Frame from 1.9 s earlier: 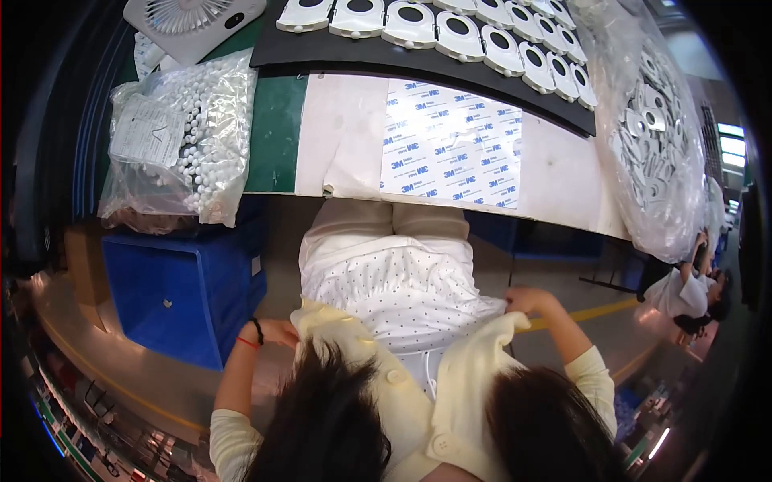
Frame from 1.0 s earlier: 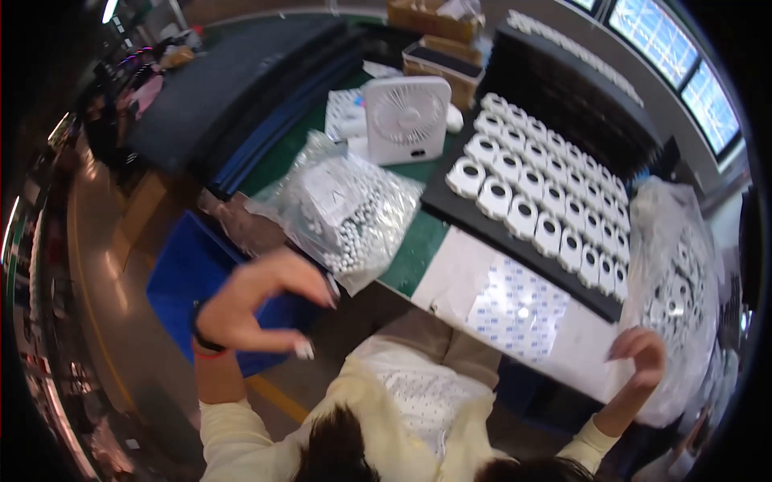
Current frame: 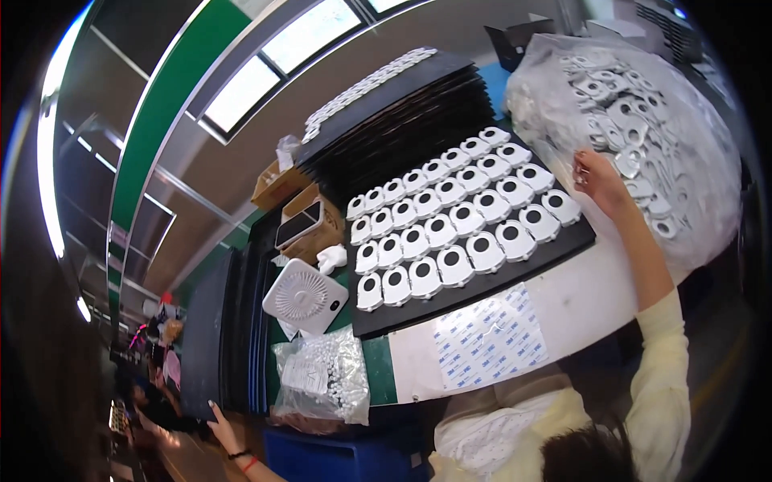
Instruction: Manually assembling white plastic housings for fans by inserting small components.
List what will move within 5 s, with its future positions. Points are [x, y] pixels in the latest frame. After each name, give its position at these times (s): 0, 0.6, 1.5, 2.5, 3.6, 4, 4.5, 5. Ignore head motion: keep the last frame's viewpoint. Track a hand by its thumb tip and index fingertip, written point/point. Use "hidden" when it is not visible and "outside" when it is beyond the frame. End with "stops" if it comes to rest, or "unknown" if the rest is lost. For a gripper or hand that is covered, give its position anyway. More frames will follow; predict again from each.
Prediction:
black foam sheet: [203, 331] [204, 337] [195, 341] [352, 207] [450, 222] [453, 226] stops
left hand: [211, 402]/[213, 410] [204, 410]/[213, 414] [180, 428]/[179, 422] [229, 389]/[229, 366] [336, 319]/[338, 309] [364, 328]/[344, 314] [367, 334]/[347, 318] [363, 335]/[346, 318]
right hand: [581, 153]/[579, 159] [568, 171]/[577, 182] [568, 188]/[573, 185] [599, 140]/[563, 158] [557, 186]/[555, 174] [558, 194]/[561, 174] [558, 193]/[564, 180] [563, 188]/[566, 178]

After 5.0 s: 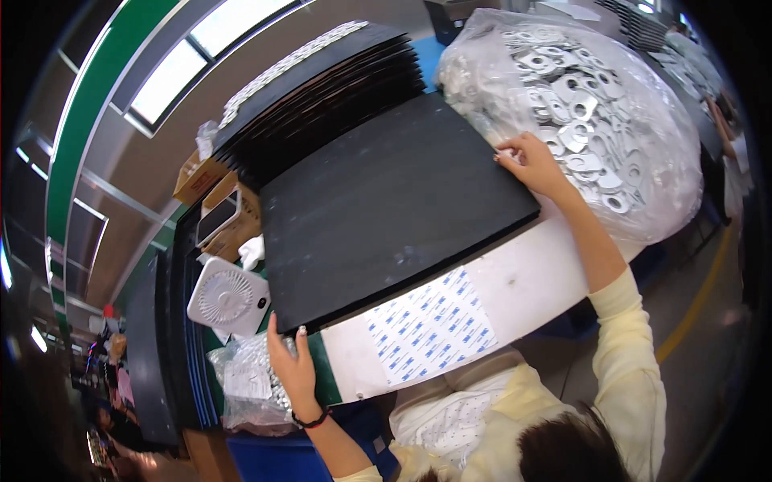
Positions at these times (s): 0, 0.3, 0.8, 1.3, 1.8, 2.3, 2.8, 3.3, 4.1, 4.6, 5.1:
white plastic fan housing: hidden hidden hidden hidden [546, 111] [523, 120] [522, 122] [518, 123] [513, 123] stops
small white plastic pin: hidden hidden hidden hidden [236, 370] [347, 233] [350, 242] [352, 245] [359, 243] [366, 243] [367, 244]
left hand: [296, 332]/[276, 316] [264, 371]/[248, 354] [280, 392]/[266, 379] [274, 387]/[262, 376] [239, 377]/[231, 370] [339, 233]/[346, 225] [345, 240]/[350, 235] [348, 244]/[351, 238] [351, 239]/[361, 240] [358, 240]/[367, 239] [361, 242]/[366, 238]
right hand: [501, 160]/[504, 149] [537, 125]/[538, 119] [539, 153]/[545, 143] [542, 131]/[545, 135] [547, 105]/[545, 111] [524, 125]/[524, 124] [523, 120]/[518, 125] [521, 121]/[515, 126] [520, 122]/[515, 131] stops

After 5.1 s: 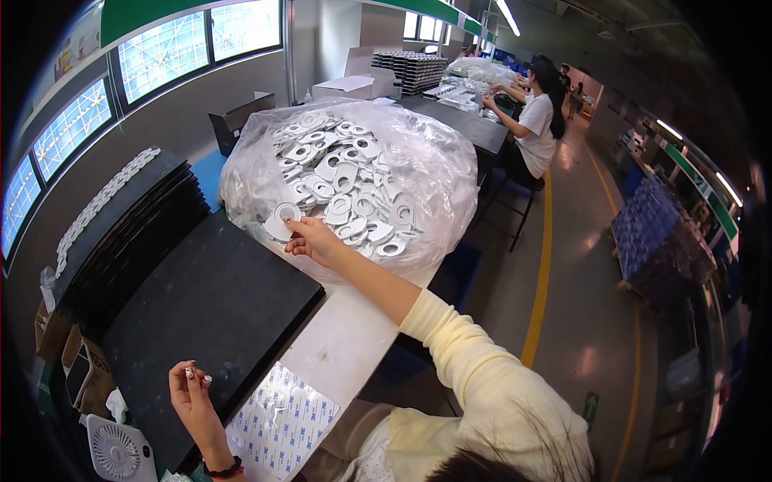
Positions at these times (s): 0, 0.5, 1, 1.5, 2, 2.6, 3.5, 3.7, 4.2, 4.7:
left hand: [190, 370]/[192, 365] [189, 370]/[192, 367] [187, 372]/[188, 370] [184, 372]/[188, 368] [179, 372]/[189, 375] [177, 372]/[194, 386] [190, 370]/[194, 372] stops

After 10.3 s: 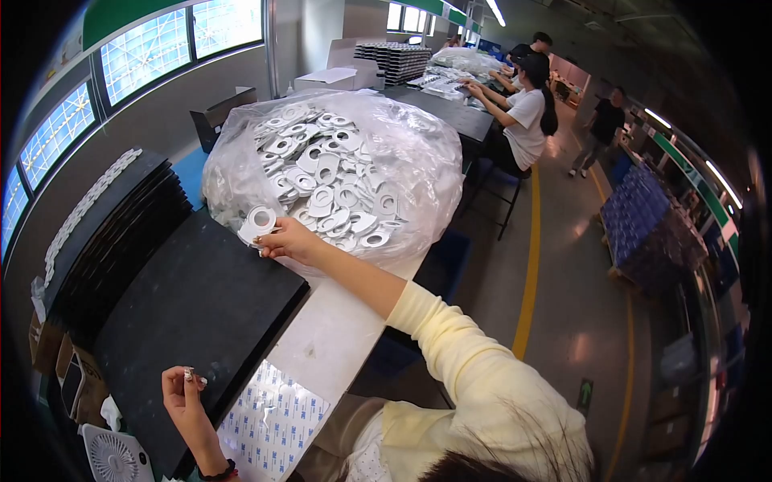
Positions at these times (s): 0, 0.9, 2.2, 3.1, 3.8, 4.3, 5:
white plastic fan housing: [257, 225] [257, 225] [258, 224] [280, 315] [283, 397] [274, 380] [248, 338]
small white plastic pin: hidden hidden hidden [216, 365] [198, 354] [197, 357] [250, 377]
left hand: [188, 373]/[188, 372] [190, 373]/[190, 372] [191, 373]/[192, 372] [221, 372]/[214, 362] [198, 361]/[200, 353] [198, 360]/[199, 354] [251, 387]/[237, 363]
right hand: [259, 241]/[256, 234] [259, 240]/[256, 235] [259, 240]/[257, 235] [288, 335]/[281, 322] [290, 398]/[280, 396] [290, 396]/[282, 391] [261, 352]/[255, 349]

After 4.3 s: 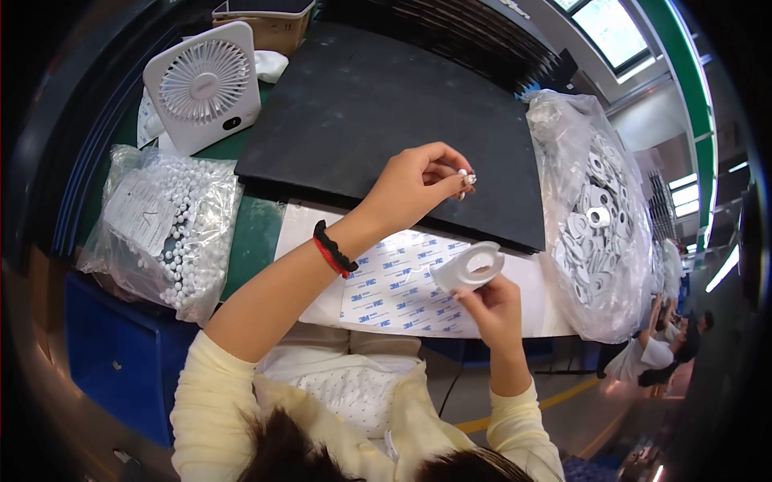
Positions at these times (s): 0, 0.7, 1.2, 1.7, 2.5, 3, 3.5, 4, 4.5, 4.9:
white plastic fan housing: [469, 268] [510, 229] [505, 230] [473, 183] [473, 170] stops
small white plastic pin: [464, 175] [482, 249] [478, 250] [437, 211] [442, 193] stops
left hand: [466, 178]/[466, 175] [475, 255]/[485, 227] [471, 256]/[480, 230] [441, 211]/[438, 191] [453, 195]/[445, 183] [453, 194]/[443, 179] [452, 193]/[444, 182] stops
right hand: [459, 291]/[459, 280] [505, 249]/[497, 238] [496, 253]/[492, 236] [474, 218]/[470, 199] [478, 199]/[462, 188] stops

